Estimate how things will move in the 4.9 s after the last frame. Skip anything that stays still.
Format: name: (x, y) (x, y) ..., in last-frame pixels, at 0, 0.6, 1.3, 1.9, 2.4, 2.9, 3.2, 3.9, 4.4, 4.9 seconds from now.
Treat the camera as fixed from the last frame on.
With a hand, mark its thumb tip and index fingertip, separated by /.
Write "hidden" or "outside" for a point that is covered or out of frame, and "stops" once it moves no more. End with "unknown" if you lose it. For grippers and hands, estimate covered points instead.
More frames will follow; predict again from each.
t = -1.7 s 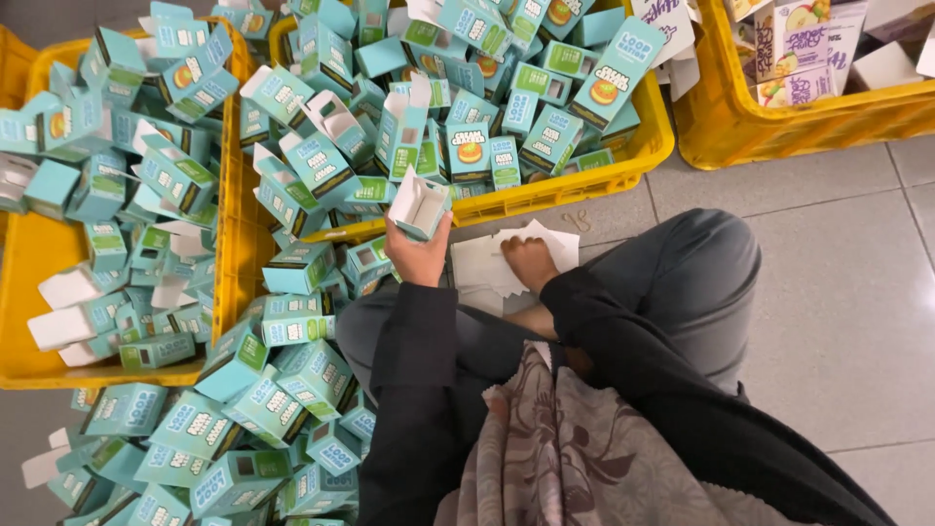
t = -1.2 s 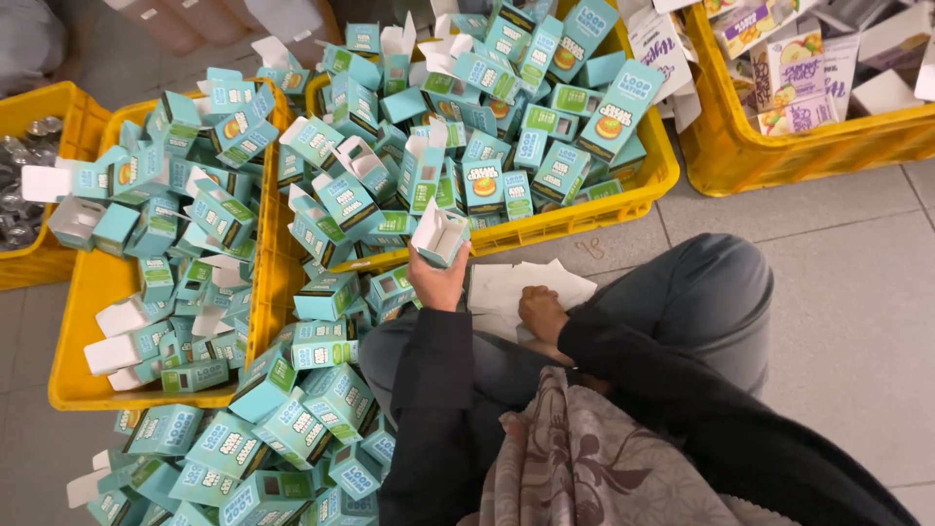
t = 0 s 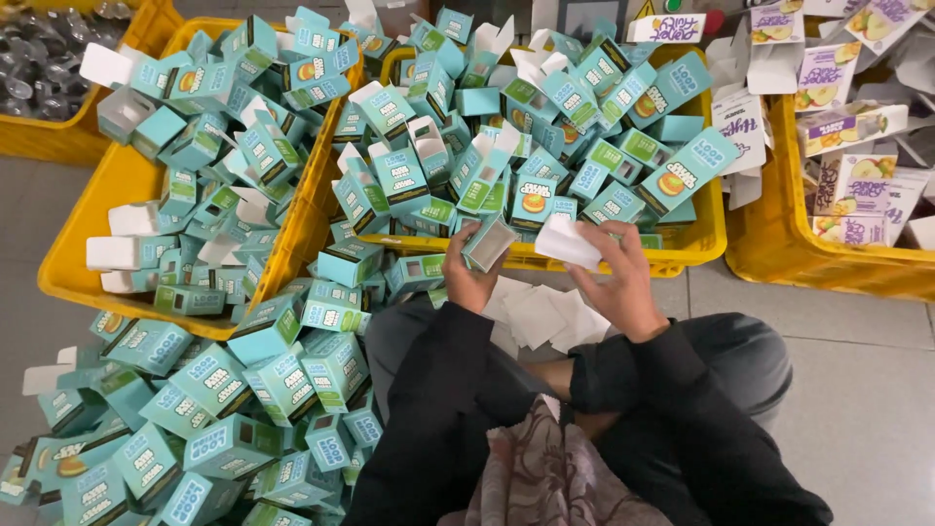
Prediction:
teal cream cracker carton: (488, 243) (485, 250) (479, 248) (490, 245) (502, 242) (515, 243) (530, 230) (546, 228) stops
white cardboard insert: (567, 241) (493, 257) (484, 257) hidden hidden hidden hidden hidden hidden hidden
left hand: (510, 251)/(478, 226) (496, 252)/(484, 230) (499, 253)/(477, 228) (496, 255)/(484, 231) (499, 252)/(490, 231) (516, 252)/(507, 230) (544, 235)/(521, 209) (550, 238)/(538, 206) (556, 244)/(536, 202) (557, 250)/(538, 196)
right hand: (568, 264)/(578, 224) (514, 254)/(501, 243) (501, 265)/(489, 238) (506, 254)/(506, 253) (506, 254)/(512, 254) (534, 249)/(540, 258) (544, 242)/(549, 258) (547, 235)/(542, 247) (543, 241)/(554, 245) (563, 225)/(560, 240)

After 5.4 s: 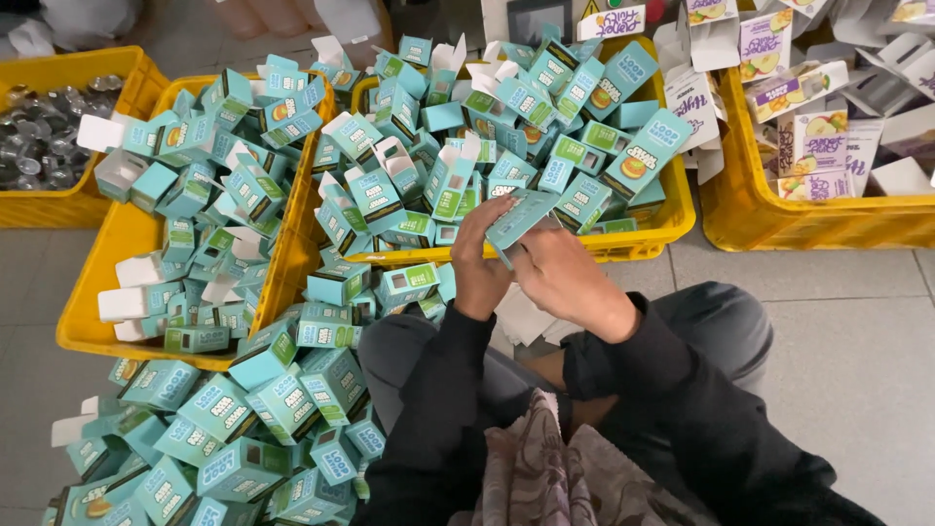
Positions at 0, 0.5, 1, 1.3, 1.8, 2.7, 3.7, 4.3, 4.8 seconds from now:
teal cream cracker carton: (522, 225) (510, 215) (548, 254) (556, 261) (554, 278) (557, 263) (557, 273) (557, 279) (549, 284)
white cardboard insert: hidden (510, 230) (543, 238) hidden hidden hidden hidden hidden hidden
left hand: (525, 231)/(511, 203) (534, 251)/(502, 207) (534, 271)/(527, 222) (545, 280)/(528, 221) (544, 278)/(539, 252) (599, 305)/(527, 219) (599, 309)/(518, 220) (559, 279)/(526, 224) (557, 276)/(527, 240)
right hand: (516, 243)/(512, 263) (557, 257)/(521, 238) (558, 276)/(564, 214) (574, 269)/(566, 240) (574, 263)/(570, 258) (566, 244)/(599, 222) (564, 236)/(555, 230) (568, 250)/(561, 224) (556, 258)/(557, 244)

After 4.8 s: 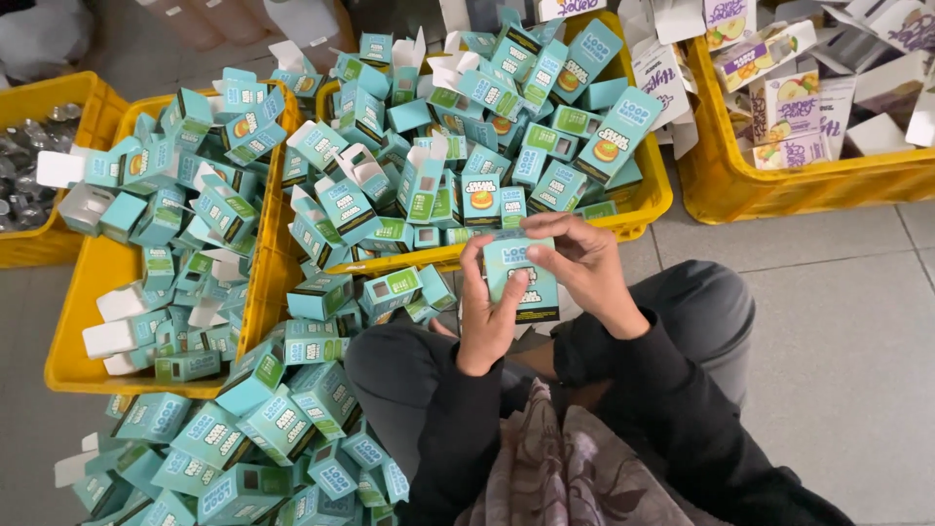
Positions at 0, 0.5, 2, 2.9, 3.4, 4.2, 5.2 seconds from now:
teal cream cracker carton: (520, 278) (451, 325) hidden hidden hidden hidden hidden
teal cream cracker carton: (489, 91) (489, 91) (489, 91) (509, 126) (458, 195) (422, 245) (435, 264)
left hand: (526, 270)/(494, 235) (440, 315)/(409, 302) (474, 275)/(448, 297) (457, 259)/(452, 280) (480, 271)/(440, 242) (464, 263)/(413, 249) (456, 258)/(433, 267)
right hand: (525, 250)/(524, 236) (562, 309)/(563, 290) (553, 322)/(552, 325) (546, 143)/(547, 113) (508, 235)/(497, 199) (545, 323)/(503, 292) (521, 311)/(524, 291)

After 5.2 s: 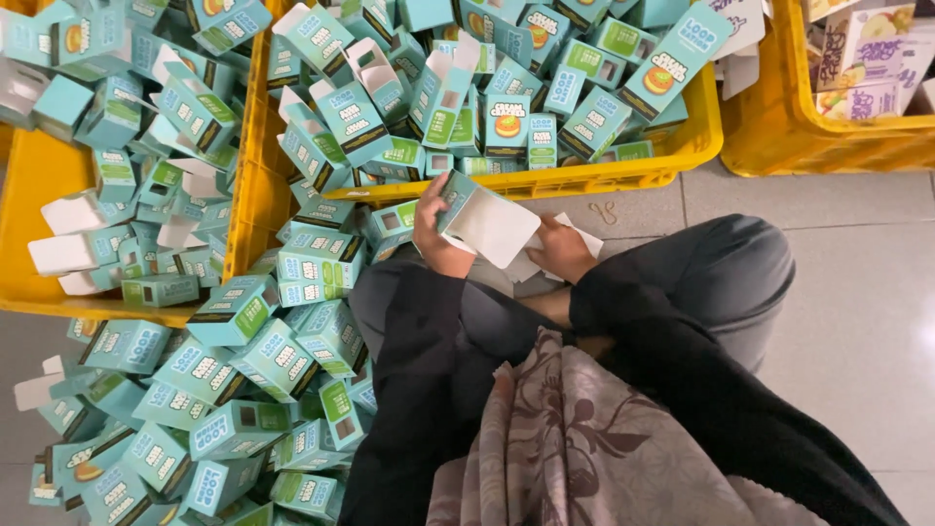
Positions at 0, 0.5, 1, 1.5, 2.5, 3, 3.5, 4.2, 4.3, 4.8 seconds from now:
teal cream cracker carton: (479, 219) (484, 199) (579, 259) (564, 248) (519, 211) (511, 215) (516, 218) (518, 217) (517, 218) (524, 209)
white cardboard insert: (574, 238) (584, 158) (650, 163) (666, 140) (528, 213) (526, 210) hidden hidden hidden hidden
left hand: (477, 196)/(451, 205) (488, 205)/(456, 178) (565, 283)/(568, 240) (586, 292)/(560, 248) (532, 212)/(498, 207) (519, 213)/(489, 211) (514, 213)/(491, 217) (513, 213)/(493, 212) (510, 213)/(493, 212) (551, 229)/(496, 196)
right hand: (531, 251)/(536, 229) (591, 191)/(602, 133) (678, 174)/(640, 160) (686, 152)/(684, 130) (545, 214)/(515, 203) (517, 230)/(504, 234) (510, 225)/(502, 232) (522, 218)/(521, 231) (522, 221)/(518, 230) (568, 219)/(577, 173)

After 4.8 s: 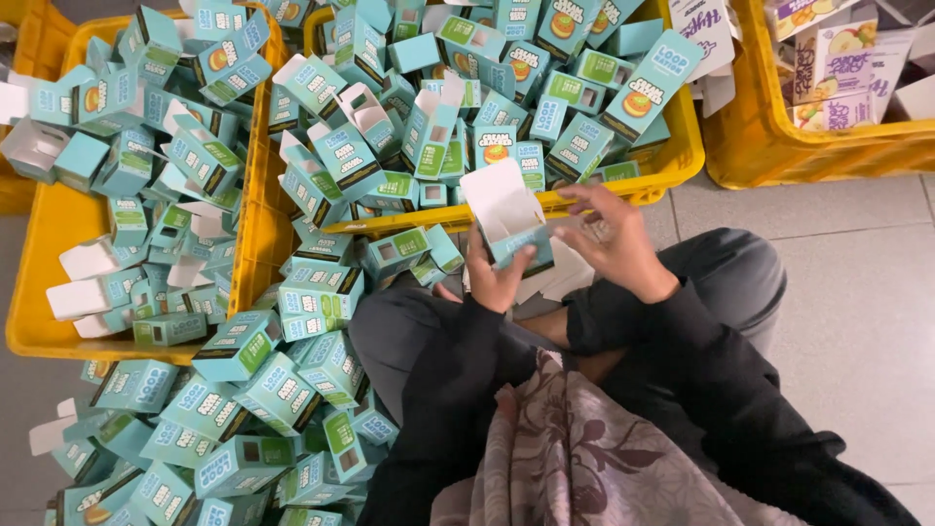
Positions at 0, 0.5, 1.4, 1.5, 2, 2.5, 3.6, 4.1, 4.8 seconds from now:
teal cream cracker carton: (513, 226) (539, 252) (539, 269) (538, 270) (543, 285) (549, 290) (539, 267) stops
left hand: (543, 244)/(489, 216) (529, 252)/(497, 203) (522, 255)/(517, 223) (521, 255)/(513, 236) (525, 261)/(524, 259) (529, 262)/(531, 263) (569, 299)/(500, 230) (567, 297)/(495, 211) (571, 298)/(508, 209)
right hand: (555, 233)/(559, 189) (567, 251)/(561, 201) (563, 259)/(552, 239) (560, 258)/(552, 239) (564, 263)/(562, 260) (568, 261)/(565, 261) (560, 263)/(566, 246) (556, 253)/(546, 230) (563, 239)/(544, 227)

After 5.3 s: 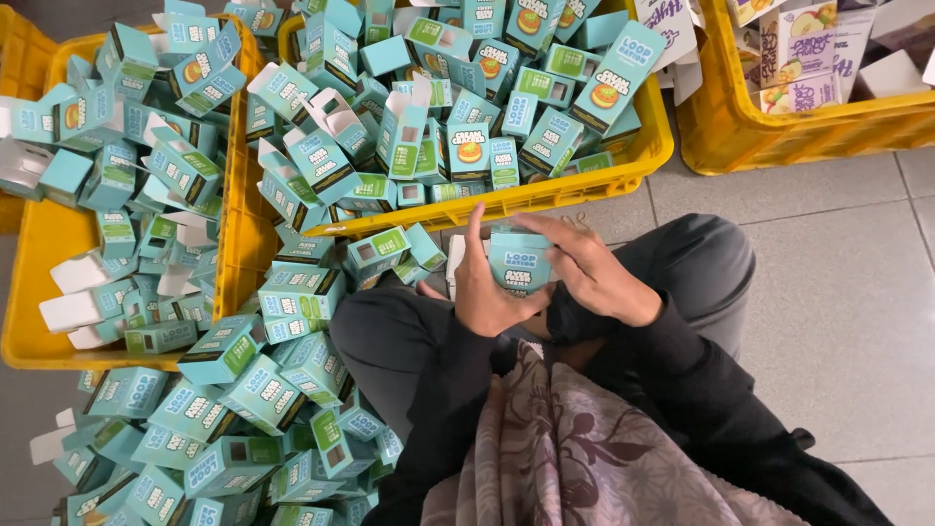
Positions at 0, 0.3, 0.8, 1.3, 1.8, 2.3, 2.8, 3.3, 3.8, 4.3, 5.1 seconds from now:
teal cream cracker carton: (520, 263) (525, 264) (525, 265) (527, 268) (532, 275) (536, 278) (270, 339) (218, 413) stops
left hand: (553, 291)/(481, 207) (556, 295)/(485, 207) (557, 294)/(486, 206) (532, 262)/(497, 218) (540, 267)/(514, 241) (537, 264)/(514, 248) (273, 333)/(217, 329) (215, 413)/(159, 417) (244, 357)/(195, 352) (490, 234)/(467, 267) (509, 246)/(500, 242)
right hand: (557, 243)/(517, 216) (578, 247)/(520, 223) (577, 254)/(519, 227) (537, 245)/(536, 216) (542, 246)/(547, 231) (546, 246)/(543, 240) (588, 234)/(584, 209) (581, 257)/(578, 235) (589, 244)/(590, 242) (563, 217)/(568, 219) (493, 81)/(504, 85)

